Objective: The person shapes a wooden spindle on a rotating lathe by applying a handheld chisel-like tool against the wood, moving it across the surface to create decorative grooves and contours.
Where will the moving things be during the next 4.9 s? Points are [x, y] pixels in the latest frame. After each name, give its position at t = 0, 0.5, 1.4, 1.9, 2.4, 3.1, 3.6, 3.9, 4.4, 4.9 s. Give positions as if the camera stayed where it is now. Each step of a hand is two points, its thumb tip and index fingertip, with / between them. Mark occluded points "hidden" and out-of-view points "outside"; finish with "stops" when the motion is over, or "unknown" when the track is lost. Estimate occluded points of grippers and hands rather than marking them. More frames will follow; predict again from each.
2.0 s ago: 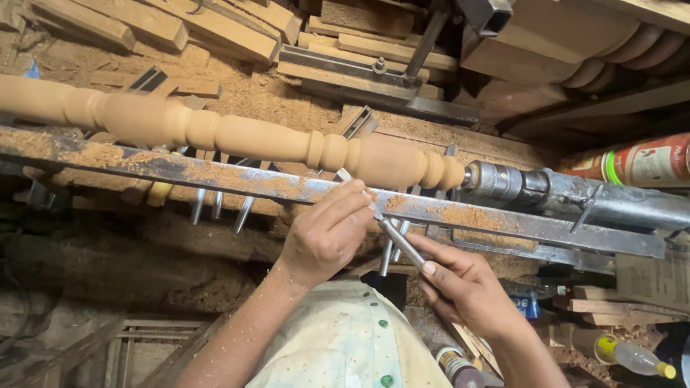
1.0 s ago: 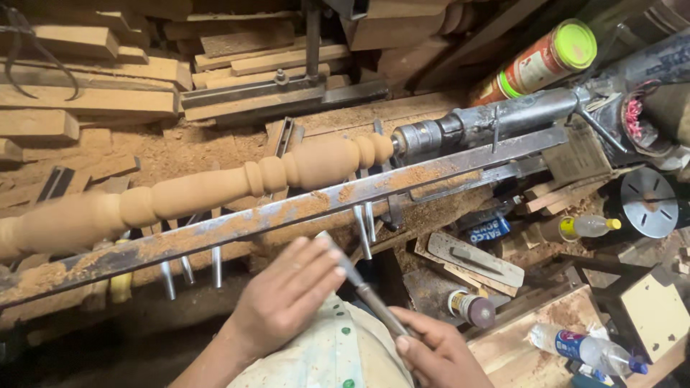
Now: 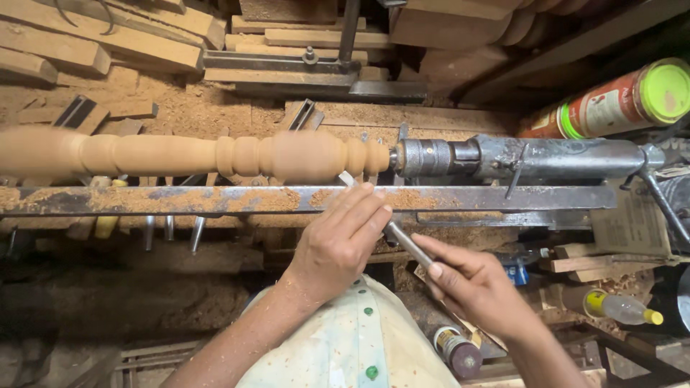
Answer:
narrow chisel with round steel handle: [390, 226] [386, 242] [399, 250] [416, 225] [418, 217] [420, 216] [414, 212] [412, 208] [413, 204] [416, 208]
left hand: [374, 225]/[383, 206] [376, 235]/[382, 219] [392, 238]/[402, 226] [401, 223]/[406, 214] [403, 215]/[407, 207] [406, 215]/[410, 205] [400, 212]/[404, 201] [397, 207]/[403, 196] [397, 206]/[403, 193] [402, 202]/[405, 194]
right hand: [429, 271]/[413, 241] [407, 302]/[402, 267] [404, 308]/[410, 274] [454, 264]/[440, 238] [457, 257]/[441, 229] [458, 255]/[445, 228] [452, 250]/[440, 223] [452, 247]/[437, 220] [454, 243]/[439, 215] [451, 247]/[437, 214]

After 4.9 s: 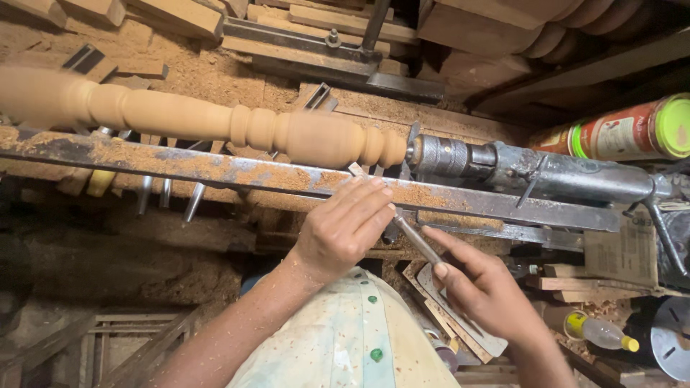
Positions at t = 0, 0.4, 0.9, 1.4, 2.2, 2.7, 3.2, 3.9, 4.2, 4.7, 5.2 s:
narrow chisel with round steel handle: [400, 221] [401, 213] [389, 228] [379, 235] [361, 247] [352, 248] [348, 247] [371, 245] [386, 240] [406, 223] [356, 297]
left hand: [385, 212]/[389, 203] [382, 211]/[392, 193] [385, 218]/[387, 200] [366, 223]/[375, 210] [353, 224]/[362, 216] [348, 223]/[357, 217] [344, 221]/[353, 219] [367, 227]/[374, 217] [376, 223]/[384, 213] [389, 221]/[398, 203] [350, 284]/[353, 278]
right hand: [432, 268]/[422, 230] [439, 261]/[425, 231] [413, 282]/[405, 243] [390, 297]/[391, 256] [355, 309]/[366, 267] [335, 309]/[354, 269] [327, 311]/[350, 273] [381, 309]/[387, 268] [407, 299]/[407, 258] [445, 266]/[432, 234] [393, 333]/[380, 296]

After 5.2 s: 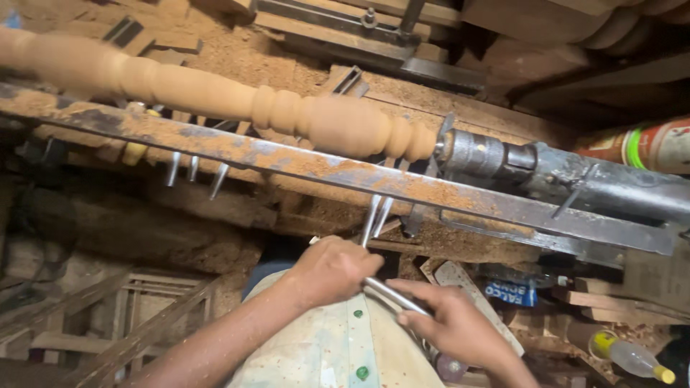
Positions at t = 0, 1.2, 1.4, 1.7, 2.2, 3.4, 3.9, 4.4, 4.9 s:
narrow chisel with round steel handle: [372, 283] [341, 176] stops
wide flat steel chisel: hidden hidden hidden hidden hidden [313, 285] [359, 220] [362, 212] [378, 227]
left hand: [367, 271]/[371, 265] [127, 247]/[131, 229] [106, 248]/[110, 231] [84, 299]/[86, 284] [77, 278]/[83, 260] [261, 263]/[286, 279] [377, 282]/[382, 236] [372, 281]/[382, 220] [393, 272]/[408, 221]
right hand: [405, 323]/[395, 285] [222, 221]/[222, 214] [159, 199]/[164, 188] [140, 121]/[159, 115] [134, 100]/[150, 97] [296, 327]/[308, 295] [323, 235]/[342, 219] [329, 242]/[357, 223] [372, 260]/[392, 228]

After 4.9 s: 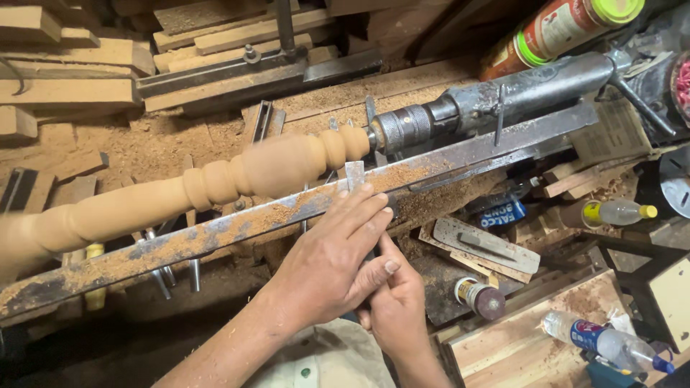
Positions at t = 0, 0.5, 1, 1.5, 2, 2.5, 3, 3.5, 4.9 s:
wide flat steel chisel: [361, 228] [379, 227] [363, 226] [334, 223] [372, 242] [398, 215] [409, 187] [398, 212] [336, 246]
left hand: [395, 261]/[383, 210] [410, 252]/[394, 204] [397, 248]/[384, 210] [374, 258]/[373, 225] [341, 133]/[349, 98] [371, 152]/[377, 100] [405, 245]/[409, 200] [410, 234]/[389, 191] [352, 267]/[350, 226]
right hand: [373, 259]/[373, 221] [396, 259]/[394, 221] [370, 261]/[371, 219] [312, 267]/[315, 251] [382, 280]/[383, 243] [421, 234]/[401, 205] [434, 197]/[403, 180] [420, 231]/[394, 205] [345, 266]/[350, 230]

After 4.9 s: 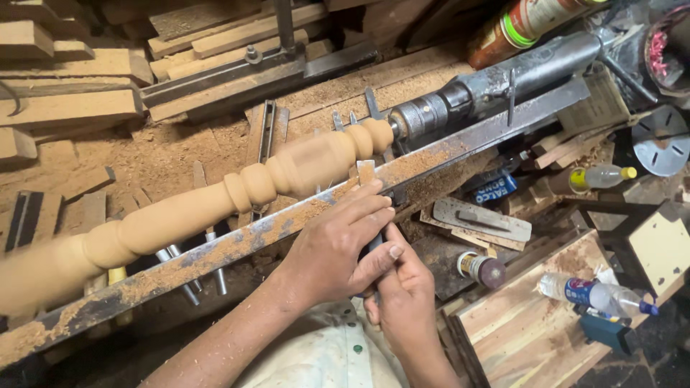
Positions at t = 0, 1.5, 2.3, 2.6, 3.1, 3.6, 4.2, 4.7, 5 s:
wide flat steel chisel: [373, 232] [377, 229] [408, 212] [420, 204] [439, 179] [431, 188] [408, 214] [386, 229] [370, 233]
left hand: [397, 249]/[387, 212] [403, 253]/[393, 207] [441, 228]/[413, 187] [454, 216]/[417, 179] [476, 205]/[428, 165] [455, 210]/[422, 171] [436, 226]/[410, 191] [415, 238]/[396, 200] [406, 248]/[388, 207]
right hand: [382, 249]/[378, 216] [389, 247]/[379, 223] [422, 236]/[407, 207] [434, 224]/[414, 195] [451, 185]/[420, 168] [447, 198]/[418, 179] [424, 235]/[409, 203] [396, 244]/[389, 210] [375, 246]/[376, 208]

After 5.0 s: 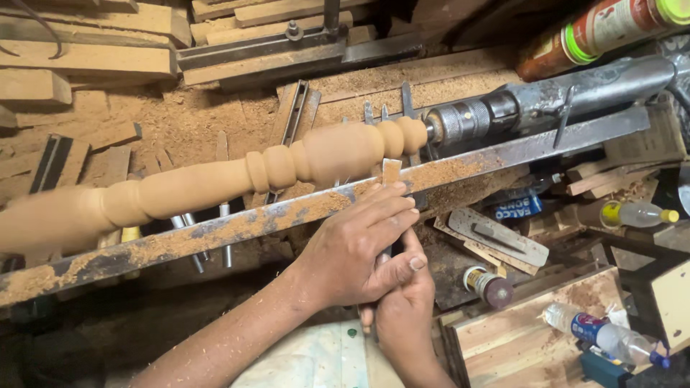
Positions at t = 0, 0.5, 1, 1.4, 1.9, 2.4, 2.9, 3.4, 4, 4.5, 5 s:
wide flat steel chisel: [386, 237] [409, 311] [430, 246] [409, 245] [403, 234] [402, 234] [408, 232] [403, 233] [401, 235] [404, 235] [426, 233]
left hand: [422, 261]/[410, 214] [398, 294]/[416, 270] [399, 282]/[402, 266] [407, 236]/[417, 213] [408, 217]/[414, 205] [406, 217]/[413, 206] [409, 216]/[417, 206] [406, 219]/[414, 208] [408, 215]/[412, 208] [405, 221]/[413, 208] [427, 216]/[437, 205]
right hand: [389, 251]/[396, 211] [434, 322]/[412, 276] [415, 269]/[412, 249] [409, 269]/[417, 232] [402, 261]/[410, 227] [401, 262]/[410, 228] [412, 262]/[417, 228] [405, 263]/[412, 227] [401, 265]/[409, 229] [406, 264]/[412, 226] [427, 264]/[426, 233]

